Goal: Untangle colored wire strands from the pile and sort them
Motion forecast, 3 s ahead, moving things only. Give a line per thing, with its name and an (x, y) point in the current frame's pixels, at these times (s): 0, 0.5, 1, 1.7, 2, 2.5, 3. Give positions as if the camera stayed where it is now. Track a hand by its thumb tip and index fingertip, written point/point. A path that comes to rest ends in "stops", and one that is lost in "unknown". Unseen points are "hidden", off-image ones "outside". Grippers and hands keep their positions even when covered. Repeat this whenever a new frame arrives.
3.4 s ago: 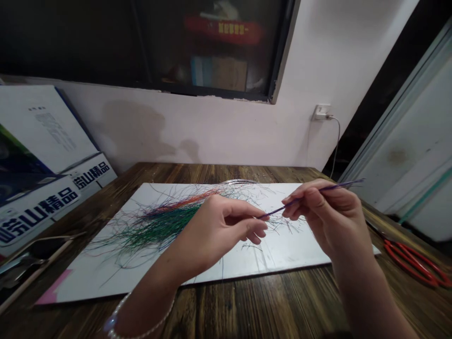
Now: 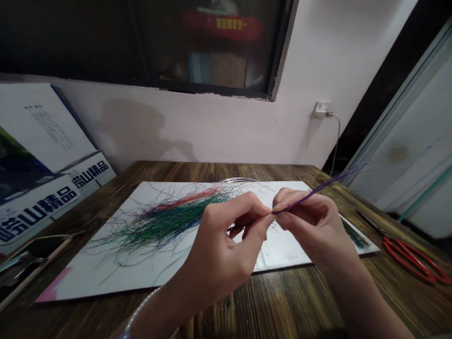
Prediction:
bundle of purple wire strands: (308, 196) (307, 193) (309, 191) (298, 189) (298, 189) (310, 194) (300, 187)
left hand: (269, 218)/(272, 234) (267, 220)/(275, 227) (266, 220)/(273, 225) (264, 212)/(269, 225) (266, 214)/(271, 228) (266, 214)/(276, 225) (256, 215)/(268, 223)
right hand: (274, 215)/(278, 212) (274, 215)/(279, 211) (274, 213)/(277, 208) (278, 204)/(273, 205) (280, 203)/(275, 205) (285, 208)/(281, 208) (287, 196)/(286, 196)

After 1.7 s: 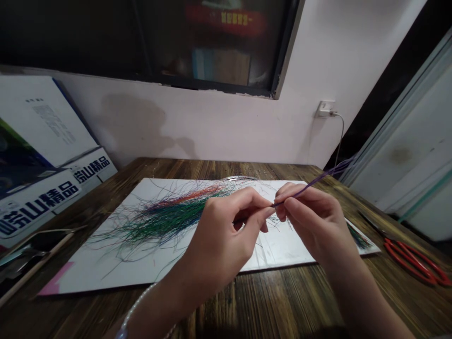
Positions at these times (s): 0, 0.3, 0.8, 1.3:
bundle of purple wire strands: (307, 186) (306, 187) (320, 193) (308, 185)
left hand: (271, 210)/(276, 223) (273, 211)/(278, 225) (272, 212)/(283, 223) (262, 212)/(274, 220)
right hand: (285, 202)/(280, 203) (287, 201)/(282, 202) (292, 206)/(290, 206) (294, 194)/(294, 193)

